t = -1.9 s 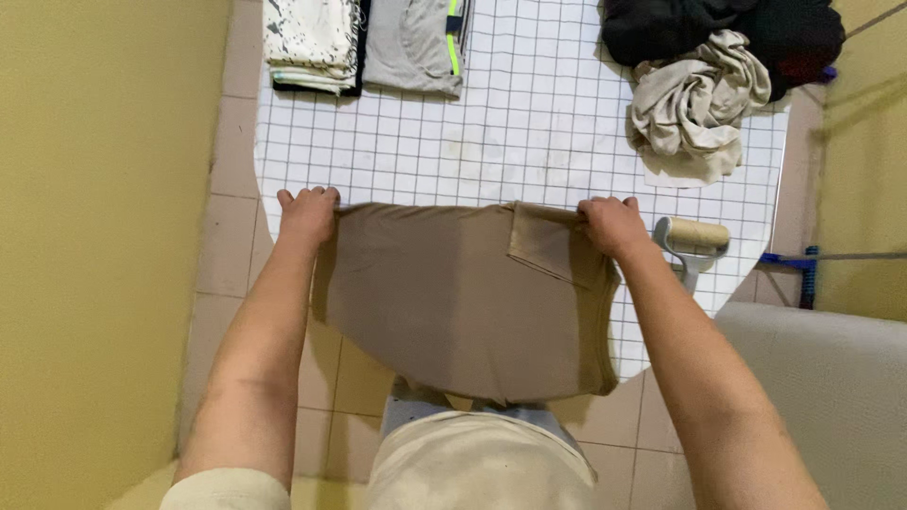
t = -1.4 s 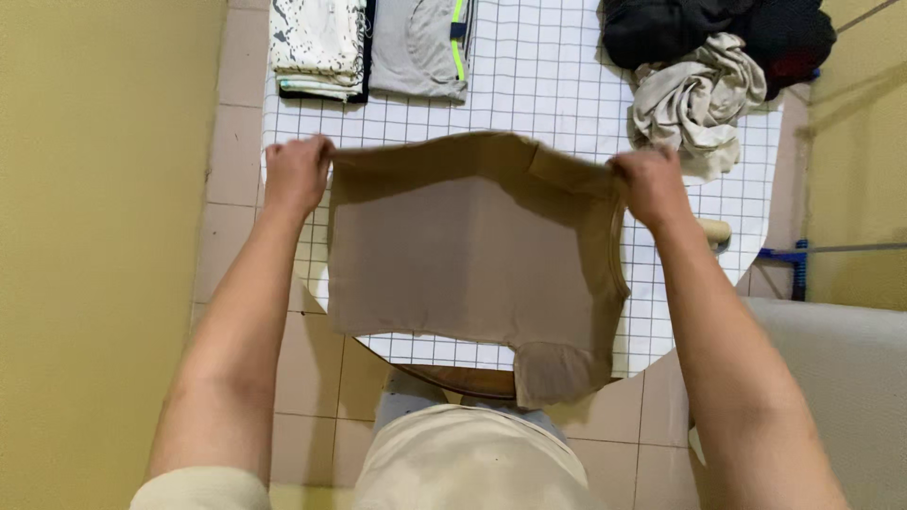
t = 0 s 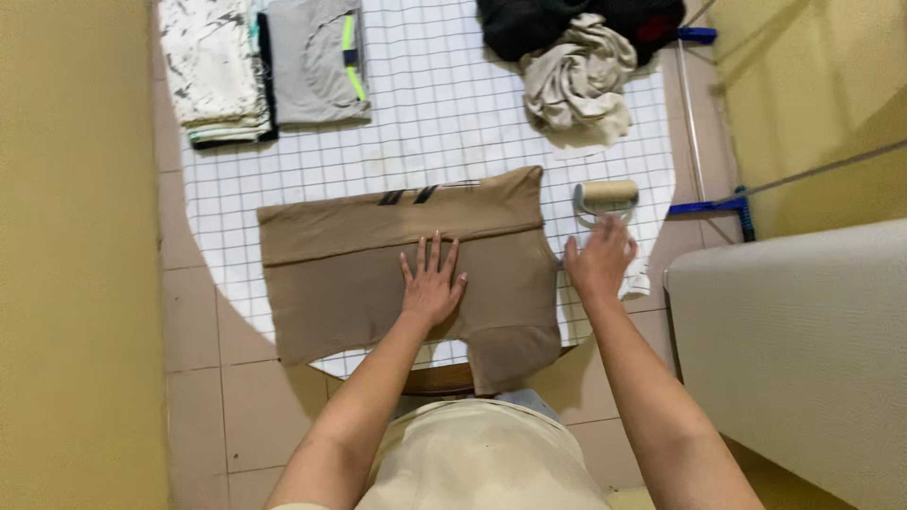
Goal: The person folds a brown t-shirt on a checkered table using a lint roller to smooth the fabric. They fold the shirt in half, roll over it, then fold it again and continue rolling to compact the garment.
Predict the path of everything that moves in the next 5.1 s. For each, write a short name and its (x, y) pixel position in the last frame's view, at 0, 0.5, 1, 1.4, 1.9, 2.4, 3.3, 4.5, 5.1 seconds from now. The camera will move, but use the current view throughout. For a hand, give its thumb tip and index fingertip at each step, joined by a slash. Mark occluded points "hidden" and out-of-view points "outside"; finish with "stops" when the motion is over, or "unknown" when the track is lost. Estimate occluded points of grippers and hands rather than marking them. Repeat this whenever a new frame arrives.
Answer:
brown t-shirt: (414, 272) (414, 272) (414, 272) (424, 261) (445, 261) stops
lint roller with gray handle: (607, 210) (585, 193) (587, 152) (594, 164) (600, 143) (548, 178) (483, 202) (400, 220) (342, 227)
left hand: (465, 276)/(456, 240) (487, 252)/(471, 224) (522, 201)/(525, 174) (547, 157)/(542, 160) (512, 189)/(504, 166) (409, 252)/(365, 233) (411, 276)/(345, 252) (403, 285)/(338, 257) (320, 276)/(301, 251)
right hand: (570, 239)/(600, 215) (590, 212)/(603, 198) (561, 188)/(582, 194) (561, 208)/(584, 206) (601, 176)/(607, 175) (566, 182)/(559, 169) (498, 199)/(497, 189) (416, 221)/(420, 211) (364, 227)/(364, 209)

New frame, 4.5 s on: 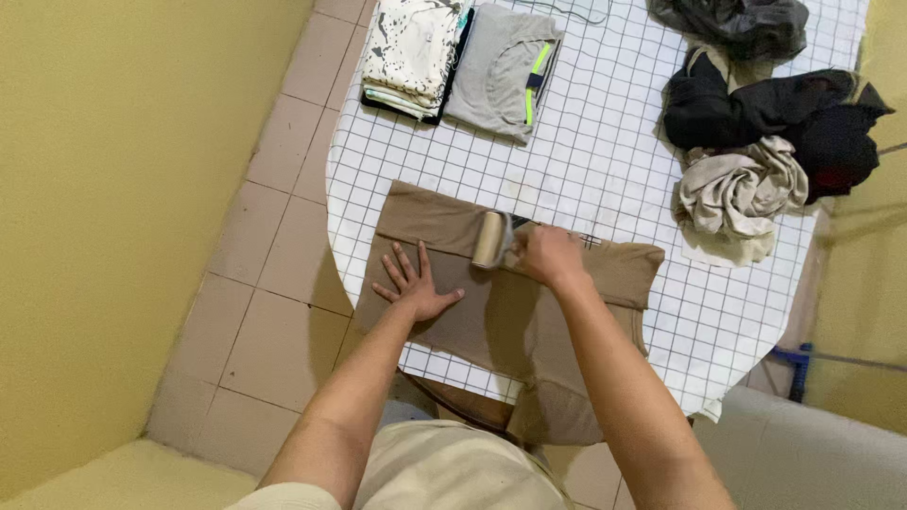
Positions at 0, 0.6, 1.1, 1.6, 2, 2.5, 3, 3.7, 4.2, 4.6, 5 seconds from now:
brown t-shirt: (507, 295) (507, 295) (507, 295) (507, 295) (507, 295) (507, 295) (507, 295) (521, 267) (524, 252) (536, 259) (536, 259)
lint roller with gray handle: (503, 242) (448, 222) (420, 214) (407, 211) (406, 209) (557, 274) (671, 318) (688, 314) (688, 314) (688, 314) (675, 334)
left hand: (464, 296)/(418, 242) (396, 252)/(389, 220) (382, 244)/(383, 217) (383, 242)/(376, 216) (391, 241)/(383, 213) (436, 270)/(427, 228) (512, 291)/(508, 251) (467, 217)/(451, 183) (466, 189)/(443, 159) (496, 249)/(487, 212) (543, 324)/(542, 285)
right hand: (513, 249)/(517, 241) (465, 231)/(470, 215) (436, 225)/(447, 224) (424, 215)/(432, 211) (423, 222)/(438, 216) (567, 302)/(580, 292) (665, 336)/(672, 340) (584, 254)/(604, 227) (581, 231)/(605, 208) (629, 284)/(658, 257) (659, 346)/(696, 347)

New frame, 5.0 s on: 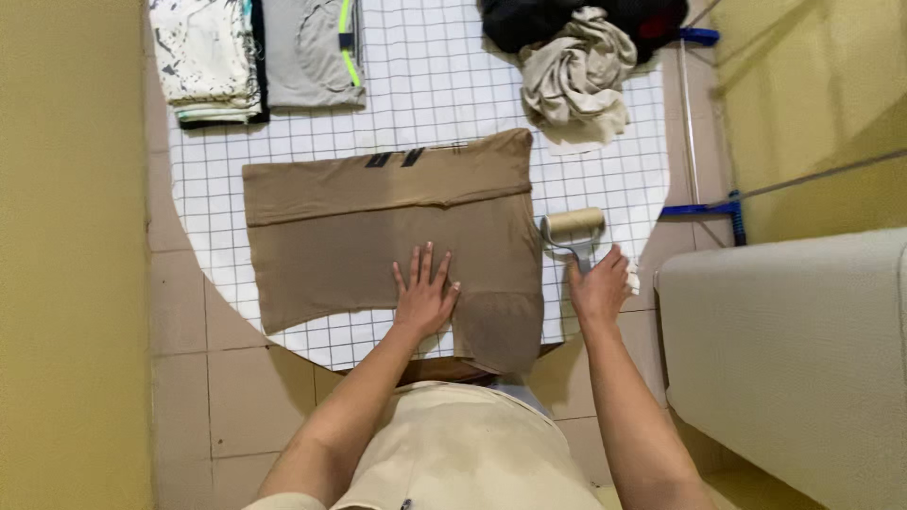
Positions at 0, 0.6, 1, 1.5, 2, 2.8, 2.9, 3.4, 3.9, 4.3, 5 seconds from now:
lint roller with gray handle: (577, 242) (542, 289) (530, 255) (527, 240) (524, 220) (521, 206) (522, 204) (521, 236) (521, 275) stops
right hand: (572, 259)/(608, 245) (544, 310)/(550, 279) (528, 279)/(538, 250) (522, 257)/(532, 230) (521, 235)/(530, 208) (518, 227)/(526, 204) (519, 231)/(529, 203) (520, 257)/(529, 230) (523, 287)/(528, 267) (525, 297)/(531, 272) (515, 300)/(527, 274)

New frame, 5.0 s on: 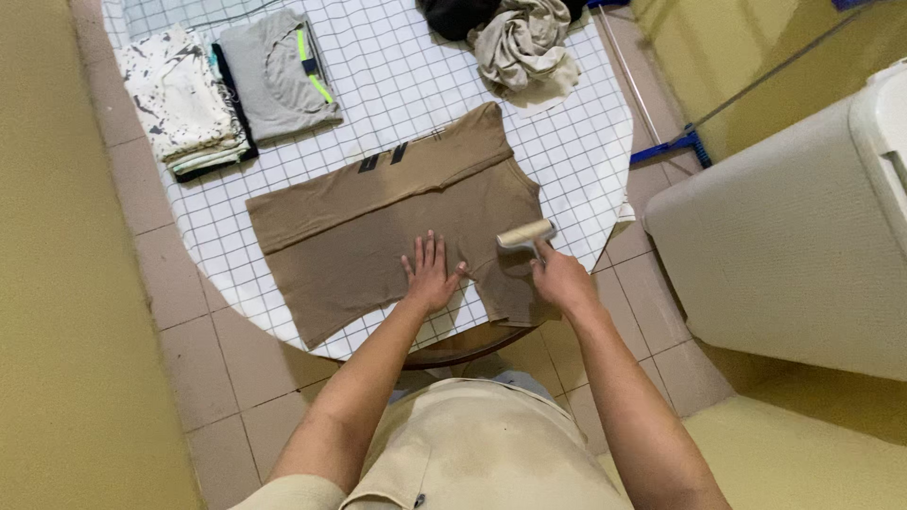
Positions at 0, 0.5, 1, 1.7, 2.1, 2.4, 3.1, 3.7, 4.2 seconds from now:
lint roller with gray handle: (530, 242) (486, 263) (480, 242) (470, 221) (465, 205) (465, 207) (470, 226) (473, 240) (483, 265)
left hand: (469, 267)/(444, 234) (417, 284)/(379, 249) stops
right hand: (534, 263)/(538, 240) (498, 280)/(495, 254) (490, 269)/(492, 240) (474, 237)/(477, 216) (469, 225)/(470, 202) (469, 229)/(470, 198) (478, 242)/(479, 221) (485, 267)/(486, 240) (490, 276)/(490, 250)

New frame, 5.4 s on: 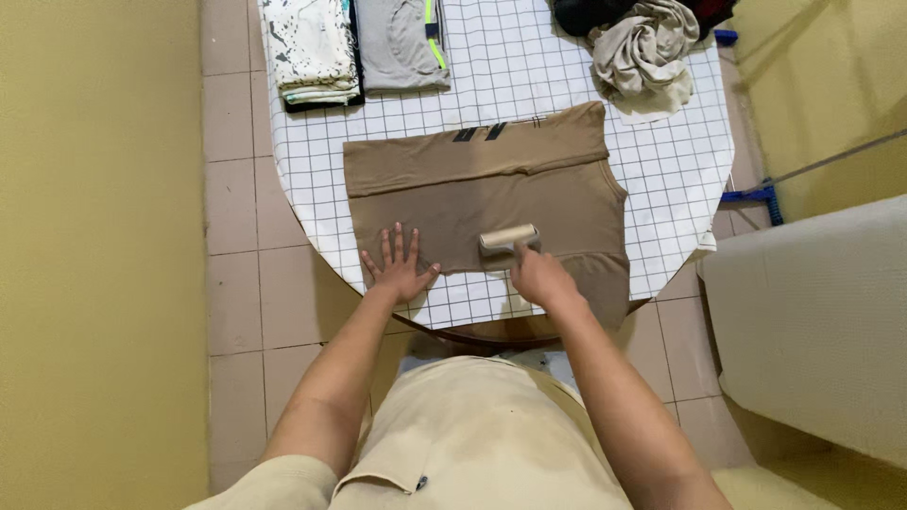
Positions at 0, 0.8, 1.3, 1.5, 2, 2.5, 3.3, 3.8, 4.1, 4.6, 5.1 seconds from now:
lint roller with gray handle: (512, 246) (495, 197) (493, 188) (493, 189) (494, 210) (501, 234) (508, 264) (472, 257) (462, 266) (450, 243) (441, 206)
left hand: (438, 267)/(413, 231) (438, 270)/(412, 232) (439, 268)/(413, 231) (439, 270)/(413, 232) (440, 269)/(413, 232) (442, 270)/(415, 232) (441, 268)/(417, 232) (415, 273)/(397, 239) (414, 272)/(393, 236) (418, 271)/(400, 234) (425, 277)/(400, 234)
right hand: (514, 266)/(518, 242) (494, 222)/(500, 195) (490, 210)/(498, 185) (491, 215)/(500, 190) (499, 235)/(502, 213) (505, 259)/(508, 238) (509, 285)/(514, 266) (475, 280)/(483, 257) (462, 290)/(472, 271) (450, 267)/(459, 241) (440, 237)/(450, 205)

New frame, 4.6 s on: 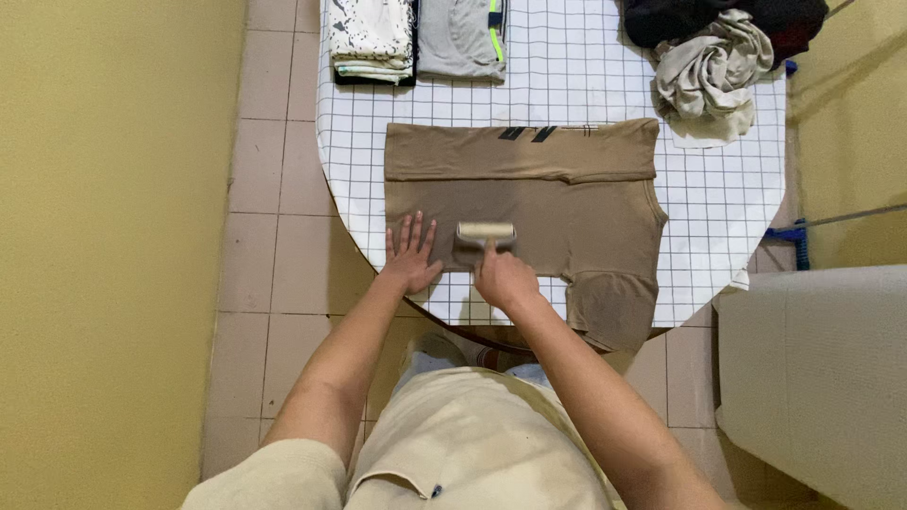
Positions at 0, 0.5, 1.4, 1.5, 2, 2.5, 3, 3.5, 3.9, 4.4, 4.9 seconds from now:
lint roller with gray handle: (486, 241) (483, 202) (482, 190) (483, 196) (484, 234) (482, 247) (487, 266) (482, 264) (448, 253) (446, 248) (442, 208)
left hand: (445, 263)/(432, 222) (451, 270)/(432, 222) (452, 275)/(433, 224) (453, 275)/(433, 224) (454, 276)/(433, 223) (453, 274)/(432, 220) (448, 258)/(433, 227) (494, 292)/(475, 258) (461, 283)/(445, 260) (455, 267)/(440, 249) (452, 227)/(437, 208)
right hand: (483, 265)/(494, 240) (477, 233)/(491, 202) (477, 217)/(488, 198) (477, 223)/(490, 198) (479, 252)/(489, 240) (475, 273)/(488, 261) (471, 278)/(491, 273) (512, 245)/(498, 259) (501, 239)/(519, 207) (496, 260)/(512, 218) (492, 258)/(508, 213)

